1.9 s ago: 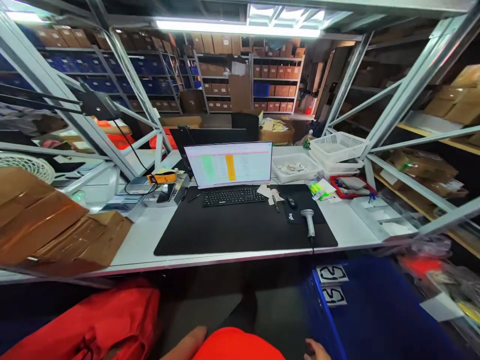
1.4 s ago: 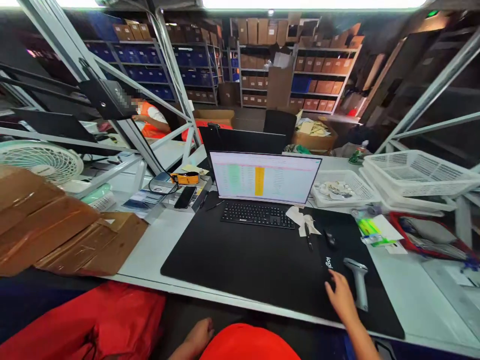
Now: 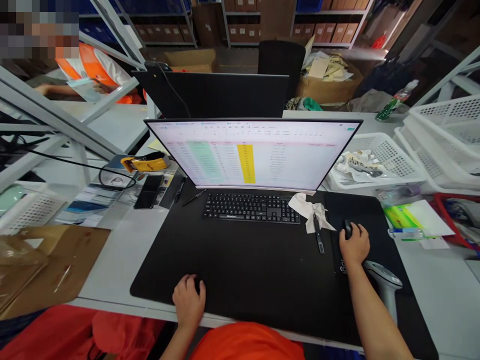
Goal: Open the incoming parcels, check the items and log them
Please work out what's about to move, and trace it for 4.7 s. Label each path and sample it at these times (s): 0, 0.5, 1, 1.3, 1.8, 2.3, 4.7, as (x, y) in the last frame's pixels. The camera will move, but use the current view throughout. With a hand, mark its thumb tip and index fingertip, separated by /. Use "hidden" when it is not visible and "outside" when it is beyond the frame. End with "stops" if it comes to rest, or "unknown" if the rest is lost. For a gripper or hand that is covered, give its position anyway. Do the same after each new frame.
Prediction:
right hand: (344, 230)/(351, 223) (345, 230)/(351, 223) (345, 230)/(359, 223) (272, 212)/(270, 203) (279, 226)/(279, 219) (279, 223)/(282, 214) (458, 149)/(453, 146)

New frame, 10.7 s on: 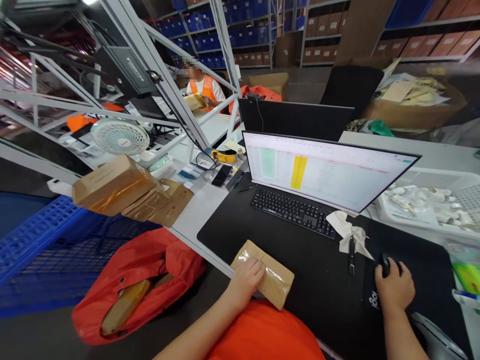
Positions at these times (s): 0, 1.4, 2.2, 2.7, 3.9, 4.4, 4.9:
black utility knife: (352, 257) (350, 272) (274, 283) (294, 250) (249, 257) (285, 290) (285, 254)
left hand: (258, 279)/(266, 271) (247, 279)/(255, 274) (244, 280)/(245, 286) (254, 268)/(256, 270) (241, 279)/(248, 277) (248, 274)/(248, 278) (262, 275)/(266, 274)
right hand: (381, 265)/(390, 259) (341, 271)/(345, 272) (294, 294)/(286, 286) (287, 270)/(293, 248) (258, 264)/(253, 255) (304, 306)/(290, 287) (284, 271)/(289, 250)

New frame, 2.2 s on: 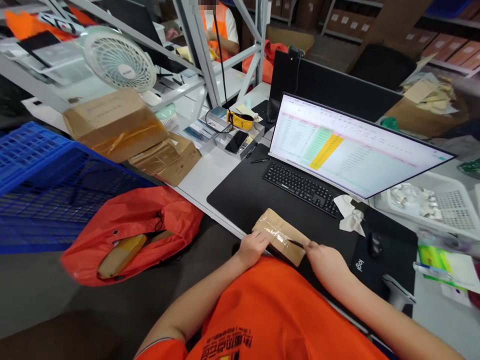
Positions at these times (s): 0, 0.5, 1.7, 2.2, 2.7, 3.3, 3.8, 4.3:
black utility knife: (299, 244) (314, 220) (277, 221) (308, 250) (306, 222) (305, 223) (290, 226) (307, 243)
left hand: (267, 240)/(265, 245) (274, 231)/(275, 233) (263, 239)/(269, 238) (270, 236)/(268, 239) (282, 237)/(284, 237) (283, 236)/(283, 237) (271, 239)/(271, 241) (263, 233)/(271, 222)
right hand: (317, 254)/(306, 247) (304, 235)/(311, 219) (284, 228)/(276, 220) (325, 262)/(309, 249) (301, 236)/(306, 220) (295, 233)/(299, 220) (297, 230)/(291, 228) (316, 246)/(315, 250)

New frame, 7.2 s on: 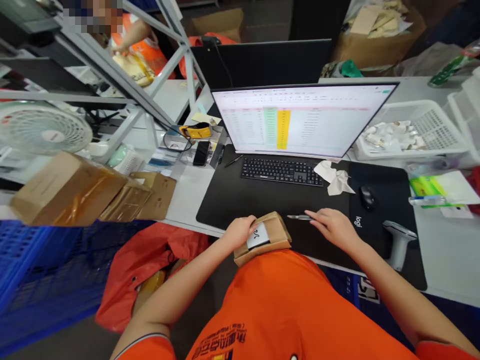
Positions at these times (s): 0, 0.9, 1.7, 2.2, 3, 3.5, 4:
small taped cardboard parcel: (262, 237) (251, 243) (250, 237) (251, 234) (251, 240) (244, 243) (244, 232)
black utility knife: (301, 217) (236, 250) (245, 249) (297, 219) (305, 240) stops
white product box: (258, 236) (249, 239) (249, 239) (249, 239) (249, 239) (243, 240) (279, 194)
left hand: (256, 224)/(255, 225) (245, 235)/(244, 237) (249, 225)/(246, 228) (245, 216)/(247, 201) (220, 256)/(220, 244) (238, 252)/(233, 238) (227, 238)/(221, 230)
right hand: (311, 222)/(304, 214) (250, 246)/(242, 239) (267, 242)/(259, 237) (295, 224)/(288, 215) (287, 222)/(277, 207) (259, 225)/(257, 223) (312, 193)/(315, 167)

